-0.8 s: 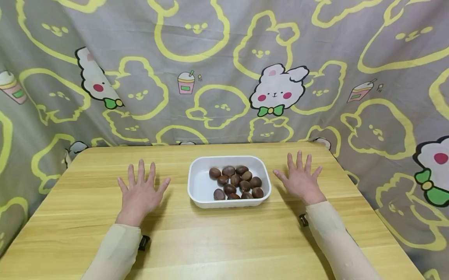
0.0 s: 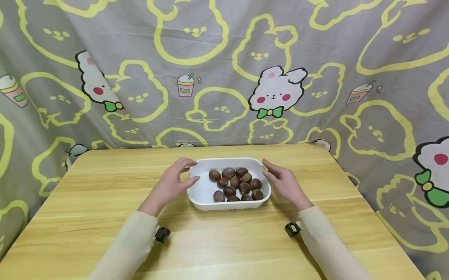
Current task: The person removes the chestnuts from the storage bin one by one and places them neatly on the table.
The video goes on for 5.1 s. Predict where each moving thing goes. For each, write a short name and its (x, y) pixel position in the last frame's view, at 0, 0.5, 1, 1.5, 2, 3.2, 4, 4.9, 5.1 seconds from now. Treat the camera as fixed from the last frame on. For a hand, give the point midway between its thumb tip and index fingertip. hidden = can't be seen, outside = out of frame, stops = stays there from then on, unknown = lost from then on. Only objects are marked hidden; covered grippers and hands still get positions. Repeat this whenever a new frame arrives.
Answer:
brown chestnut: (215, 175) (215, 175) (215, 175) (216, 174) (216, 174) (174, 173) (173, 180) hidden hidden
left hand: (197, 172) (214, 174) (216, 176) (216, 177) (215, 178) (174, 173) (173, 180) (189, 172) (206, 180)

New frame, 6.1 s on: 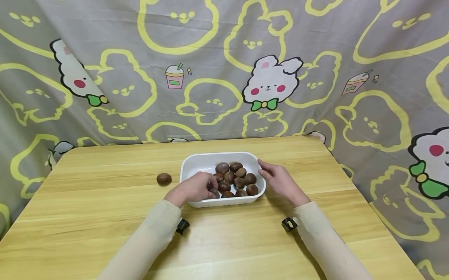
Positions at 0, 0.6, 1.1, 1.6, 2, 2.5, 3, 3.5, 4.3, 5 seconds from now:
brown chestnut: (214, 194) (215, 194) (199, 174) (157, 169) (145, 176) (146, 183) stops
left hand: (216, 195) (216, 193) (200, 174) (157, 168) (145, 174) (145, 181) (145, 180) (145, 178) (190, 165) (216, 175)

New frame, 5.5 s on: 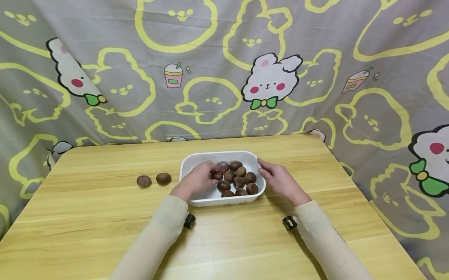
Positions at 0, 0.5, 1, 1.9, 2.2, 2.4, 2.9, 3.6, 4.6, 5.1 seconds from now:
brown chestnut: (217, 176) (218, 176) (217, 176) (187, 168) (152, 163) (130, 169) (125, 182) (125, 186) stops
left hand: (218, 178) (218, 177) (218, 178) (188, 170) (153, 166) (129, 171) (122, 183) (125, 187) (130, 170) (184, 169)

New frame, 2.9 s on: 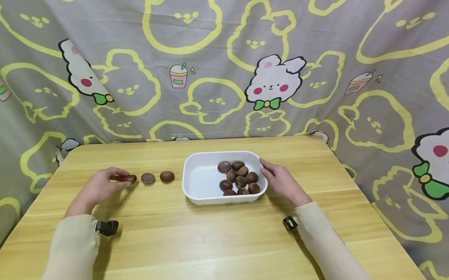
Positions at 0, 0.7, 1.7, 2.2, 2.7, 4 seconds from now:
left hand: (128, 180) (130, 184) (136, 167) (187, 167) (225, 180) (226, 186)

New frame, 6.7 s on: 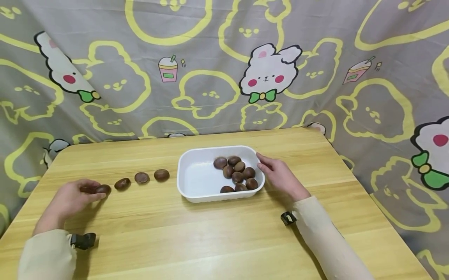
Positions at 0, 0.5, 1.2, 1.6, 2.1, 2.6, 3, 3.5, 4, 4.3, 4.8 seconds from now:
brown chestnut: (227, 190) (227, 190) (227, 190) (227, 190) (227, 190) (227, 190) (227, 189) (223, 186) (209, 172) (188, 166) (145, 168)
left hand: (101, 191) (103, 192) (127, 167) (184, 165) (224, 182) (228, 190) (228, 191) (225, 188) (210, 174) (188, 168) (143, 168)

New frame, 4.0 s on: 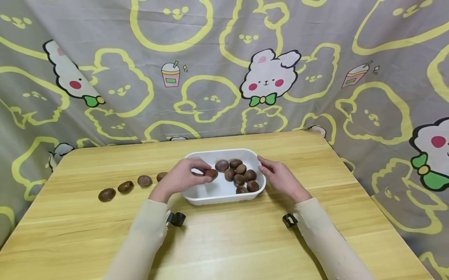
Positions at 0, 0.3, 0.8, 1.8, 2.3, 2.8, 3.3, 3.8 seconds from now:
brown chestnut: (210, 174) (190, 168) (149, 170) (85, 194) (82, 202) (86, 204) stops
left hand: (212, 176) (190, 170) (146, 171) (84, 192) (81, 202) (83, 204) (83, 200) (101, 180)

